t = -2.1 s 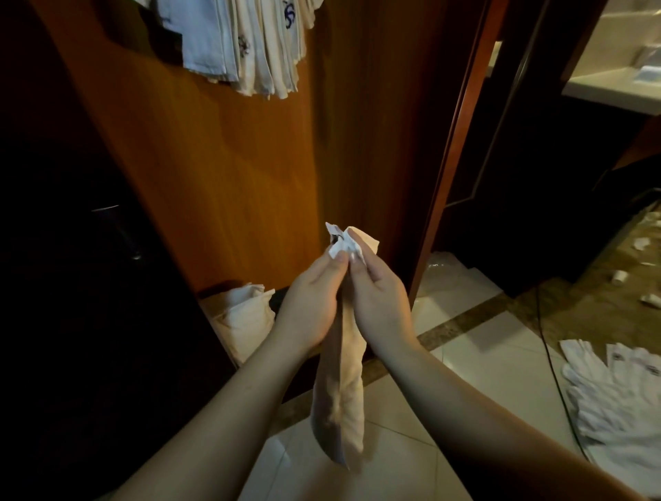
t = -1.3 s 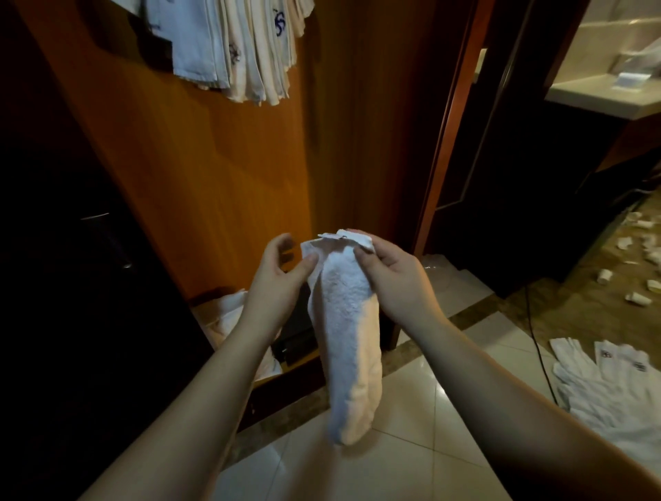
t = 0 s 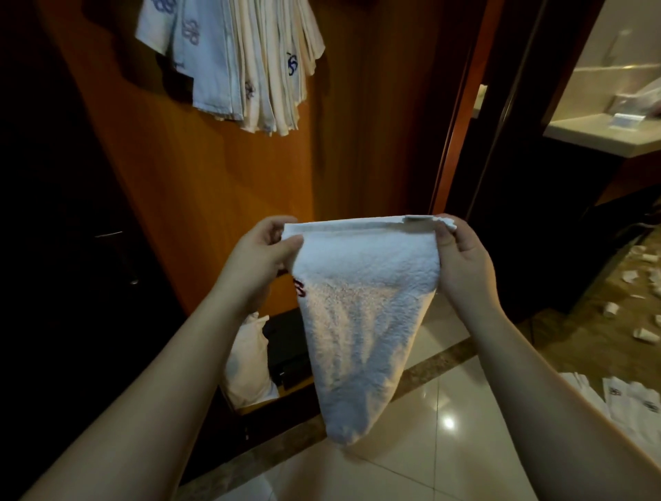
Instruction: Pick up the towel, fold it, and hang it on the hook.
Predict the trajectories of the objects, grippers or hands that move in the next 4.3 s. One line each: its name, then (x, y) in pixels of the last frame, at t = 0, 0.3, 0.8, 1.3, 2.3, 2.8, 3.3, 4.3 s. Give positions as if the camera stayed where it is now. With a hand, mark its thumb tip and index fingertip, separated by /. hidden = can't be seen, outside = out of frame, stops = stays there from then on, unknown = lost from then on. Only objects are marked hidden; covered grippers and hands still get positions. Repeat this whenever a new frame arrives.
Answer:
white towel with red flower: (359, 315) (361, 320) (357, 335) (348, 301) (335, 319) (342, 325) (331, 365) (336, 353)
left hand: (298, 235)/(298, 222) (275, 218)/(290, 229) (263, 221)/(283, 231) (253, 194)/(266, 203) (282, 204)/(289, 208) (283, 248)/(294, 252) (290, 296)/(304, 304) (333, 276)/(341, 260)
right hand: (440, 219)/(425, 218) (430, 209)/(420, 208) (425, 212)/(408, 217) (437, 192)/(412, 200) (405, 218)/(374, 221) (384, 239)/(360, 248) (366, 294)/(357, 302) (328, 319)/(325, 277)

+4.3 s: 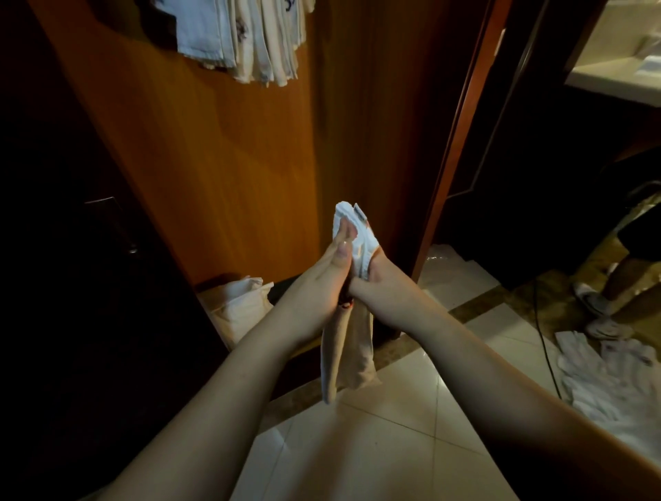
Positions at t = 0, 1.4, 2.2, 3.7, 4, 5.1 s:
white towel with red flower: (349, 320) (379, 233) (358, 260) (386, 235) (369, 169) outside
left hand: (347, 240)/(353, 223) (373, 199)/(371, 188) (331, 119)/(334, 132) (315, 138)/(332, 165) (298, 125)/(325, 157) outside
right hand: (339, 285)/(334, 241) (415, 78)/(393, 86) (358, 251)/(350, 238) (395, 174)/(352, 172) (402, 109)/(374, 113) outside

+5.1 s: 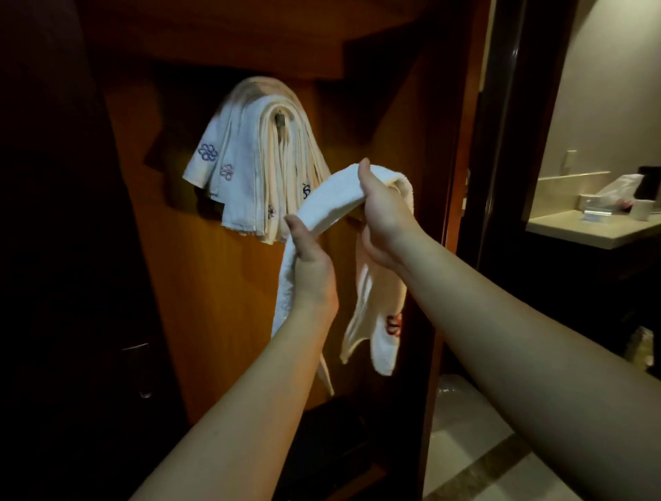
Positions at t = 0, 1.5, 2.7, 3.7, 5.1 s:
white towel with red flower: (341, 194) (273, 77) (272, 88) (229, 171) hidden
left hand: (288, 208)/(307, 213) (229, 48)/(232, 74) (220, 135)/(225, 145) (270, 288)/(262, 280) (579, 489)/(562, 480)
right hand: (357, 160)/(356, 187) (317, 61)/(313, 73) (313, 123)/(307, 132) (317, 273)/(323, 267) outside

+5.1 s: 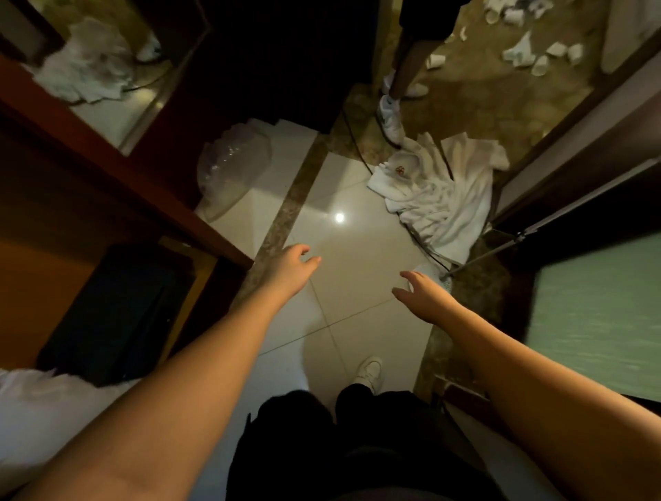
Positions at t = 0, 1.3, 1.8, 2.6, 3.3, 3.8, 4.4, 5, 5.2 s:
white towel with red flower: (434, 181) (434, 181) (434, 181) (424, 167) (409, 133) (372, 103) (305, 162) (127, 379) (56, 467)
left hand: (318, 255)/(308, 245) (372, 147)/(367, 152) (397, 151)/(394, 154) (404, 122)/(405, 119) (399, 39)/(403, 36) outside outside outside outside
right hand: (390, 289)/(401, 273) (410, 159)/(413, 163) (409, 154)/(416, 148) (430, 126)/(426, 127) (400, 53)/(413, 39) outside outside unknown

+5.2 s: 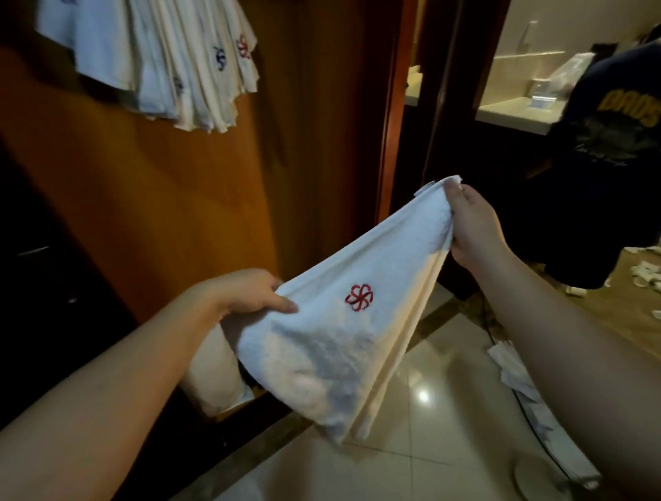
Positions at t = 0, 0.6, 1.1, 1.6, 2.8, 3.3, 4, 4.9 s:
white towel with red flower: (346, 325) (293, 346) (273, 412) (278, 431) (346, 360) (329, 339) (313, 353) (360, 312)
left hand: (300, 308)/(295, 309) (163, 285)/(182, 283) (225, 314)/(241, 314) (258, 326)/(280, 310) (259, 313)/(251, 321) (244, 241)/(241, 244) (219, 216)/(207, 214) (269, 223)/(275, 212)
right hand: (449, 176)/(427, 191) (405, 221)/(382, 230) (332, 296)/(320, 299) (290, 315)/(266, 307) (380, 231)/(359, 231) (395, 204)/(370, 202) (404, 189)/(372, 185) (441, 167)/(404, 166)

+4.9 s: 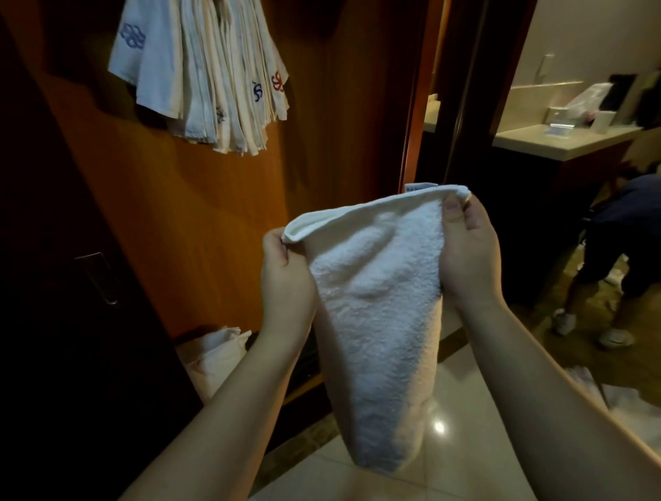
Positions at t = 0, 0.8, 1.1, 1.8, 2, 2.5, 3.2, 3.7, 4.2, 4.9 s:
white towel with red flower: (379, 315) (339, 326) (333, 331) (331, 341) (333, 342) (325, 358) (326, 380) (325, 376) (335, 365) (332, 335)
left hand: (298, 235)/(303, 225) (239, 234)/(258, 262) (239, 229)/(246, 277) (240, 235)/(263, 269) (271, 248)/(280, 248) (268, 260)/(288, 268) (290, 311)/(308, 322) (321, 317)/(346, 314) (293, 290)/(331, 294) (329, 248)/(333, 242)
right hand: (454, 187)/(421, 186) (403, 196)/(373, 197) (408, 205)/(380, 203) (408, 213)/(377, 214) (404, 217)/(379, 218) (382, 265)/(353, 269) (349, 292)/(337, 283) (327, 322)/(303, 317) (335, 303)/(337, 270) (353, 251)/(335, 240)

